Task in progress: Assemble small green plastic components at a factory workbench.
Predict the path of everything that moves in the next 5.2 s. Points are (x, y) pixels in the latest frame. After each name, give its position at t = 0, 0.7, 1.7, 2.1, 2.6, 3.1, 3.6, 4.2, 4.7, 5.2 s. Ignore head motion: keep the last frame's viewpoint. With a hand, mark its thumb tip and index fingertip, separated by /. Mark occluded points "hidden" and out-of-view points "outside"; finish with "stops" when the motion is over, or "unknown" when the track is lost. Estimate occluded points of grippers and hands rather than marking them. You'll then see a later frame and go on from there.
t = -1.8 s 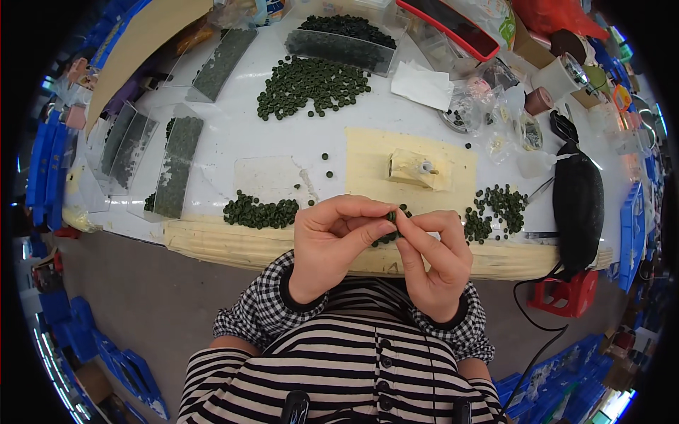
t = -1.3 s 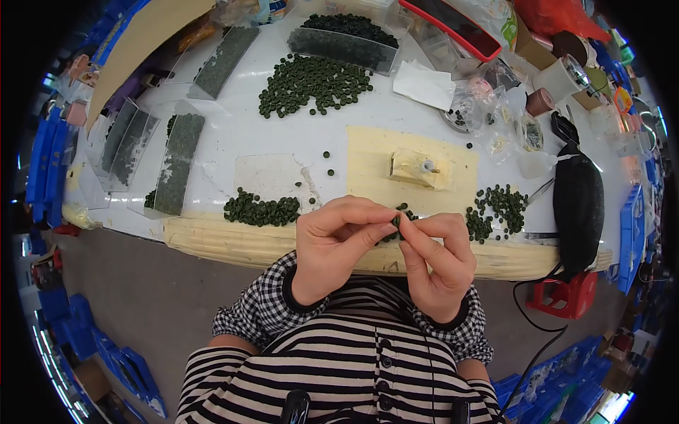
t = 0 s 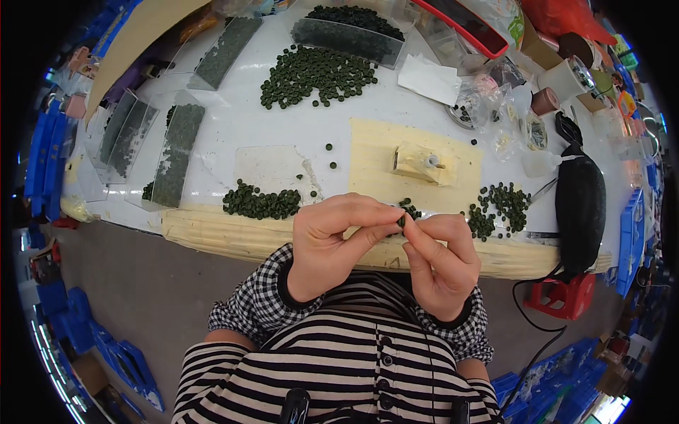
small green plastic button: (401, 222) (401, 220) (400, 221) (400, 221) (398, 222) (398, 219) (399, 222) (398, 222) (324, 163) (317, 163)

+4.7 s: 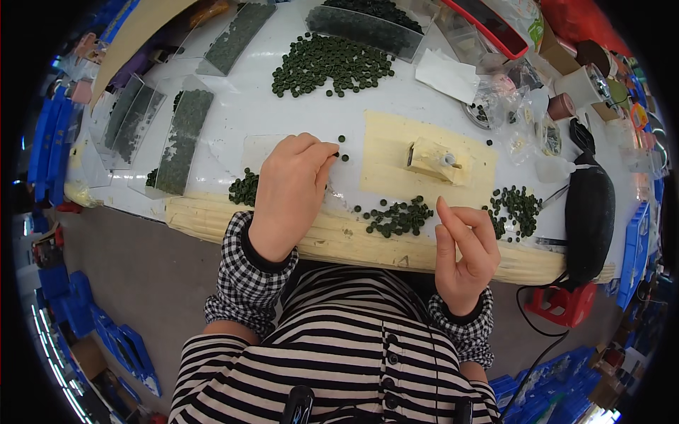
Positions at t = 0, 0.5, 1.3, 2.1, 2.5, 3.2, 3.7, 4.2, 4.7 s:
small green plastic button: (358, 209) (371, 206) (397, 200) (412, 206) (412, 206) (399, 198) (407, 206) stops
thin glue applicator needle: (456, 165) (456, 165) (456, 163) (446, 211) (442, 208) (455, 159) (457, 165) stops
left hand: (327, 158)/(331, 147) (355, 215)/(361, 200) (379, 190)/(397, 181) (394, 205)/(414, 192) (393, 205)/(413, 192) (390, 207)/(393, 184) (393, 218)/(398, 199) (396, 217)/(405, 199) (394, 215)/(404, 200)
right hand: (435, 226)/(441, 201) (442, 224)/(447, 200) (457, 173)/(464, 158) (455, 208)/(456, 197) (452, 206)/(453, 196) (457, 166)/(465, 151) (411, 229)/(414, 201) stops

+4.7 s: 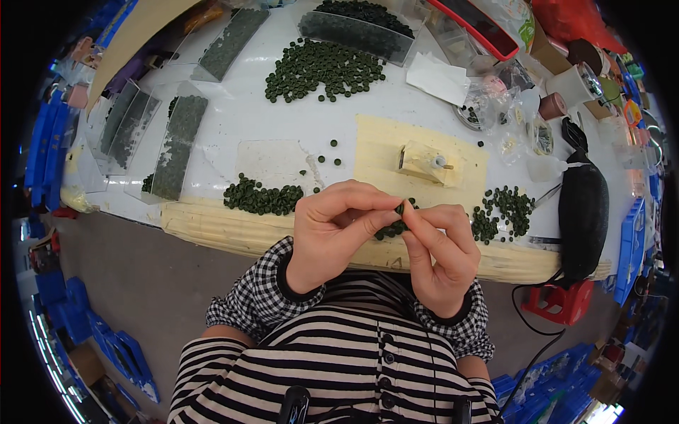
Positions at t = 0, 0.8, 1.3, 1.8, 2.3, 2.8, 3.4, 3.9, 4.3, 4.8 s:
small green plastic button: (400, 209) (400, 213) (399, 214) (398, 213) (397, 213) (350, 178) (342, 170) stops
small green plastic button: hidden hidden hidden hidden hidden (359, 218) (364, 220) (378, 198) (385, 203) (395, 223)
thin glue applicator needle: (448, 166) (448, 166) (448, 166) (448, 166) (448, 166) (448, 166) (448, 166) (448, 166) (466, 185) (424, 219)

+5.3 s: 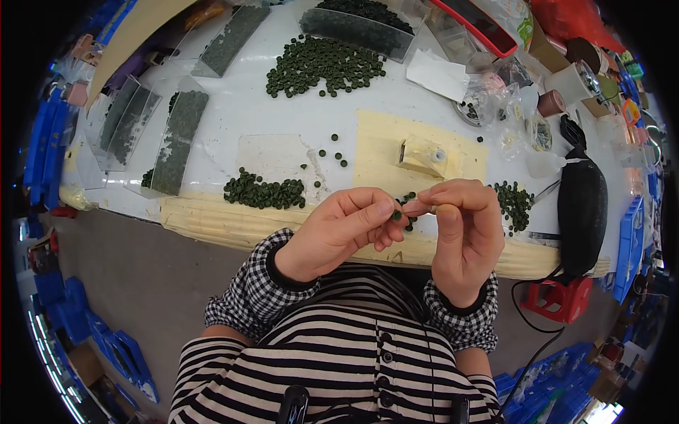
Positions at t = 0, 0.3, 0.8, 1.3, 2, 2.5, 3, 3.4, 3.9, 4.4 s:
thin glue applicator needle: (424, 210) (463, 170) (448, 149) stops
right hand: (441, 205)/(437, 197) (481, 172)/(480, 169) (442, 185)/(454, 162) (399, 215)/(407, 203) (399, 218)/(404, 198) (399, 222)/(401, 201) (395, 228)/(396, 207) (396, 229)/(397, 209) (400, 230)/(402, 211) (401, 230)/(403, 211)

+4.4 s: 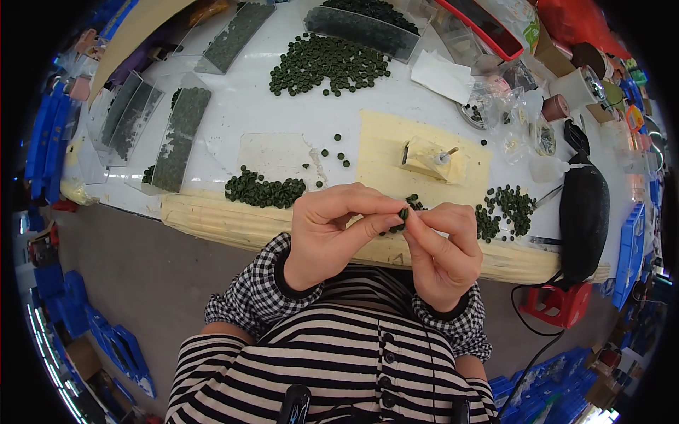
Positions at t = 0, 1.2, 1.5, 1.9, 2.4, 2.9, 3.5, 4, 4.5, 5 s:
small green plastic button: (403, 214) (405, 217) (404, 217) (402, 215) (403, 216) (401, 216) (345, 154) stops
small green plastic button: hidden hidden hidden hidden hidden hidden hidden (386, 199) (391, 198) (398, 206)
thin glue applicator needle: (452, 152) (452, 152) (452, 152) (452, 152) (452, 152) (452, 152) (452, 152) (452, 152) (468, 184) (428, 205)
left hand: (388, 223)/(399, 205) (390, 221)/(403, 206) (386, 219)/(400, 207) (385, 219)/(398, 205) (387, 220)/(398, 207) (386, 221)/(397, 207) (349, 185)/(357, 172) (376, 203)/(384, 193) (375, 198)/(397, 188) (381, 204)/(404, 195)

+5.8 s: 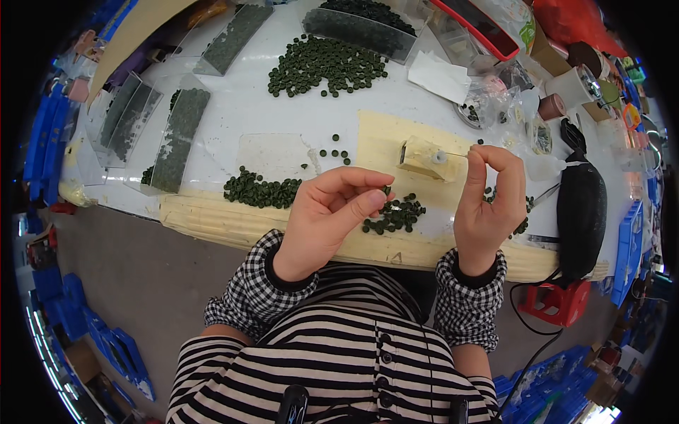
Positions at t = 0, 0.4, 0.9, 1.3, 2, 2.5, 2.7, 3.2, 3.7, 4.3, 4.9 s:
small green plastic button: (386, 191) (386, 191) (391, 200) (391, 204) (394, 204) (394, 207) (394, 207) (392, 207) (392, 206) (352, 170) (346, 169)
left hand: (377, 198)/(386, 177) (375, 200)/(376, 172) (380, 211)/(381, 191) (378, 214)/(385, 198) stops
right hand: (470, 153)/(477, 155) (451, 167)/(458, 150) (393, 225)/(397, 196) (392, 229)/(395, 201) (395, 228)/(398, 201) (394, 230)/(398, 204) (394, 230)/(396, 204) (394, 229)/(395, 204) (392, 230)/(395, 204) (426, 211)/(430, 186) (463, 181)/(468, 160)

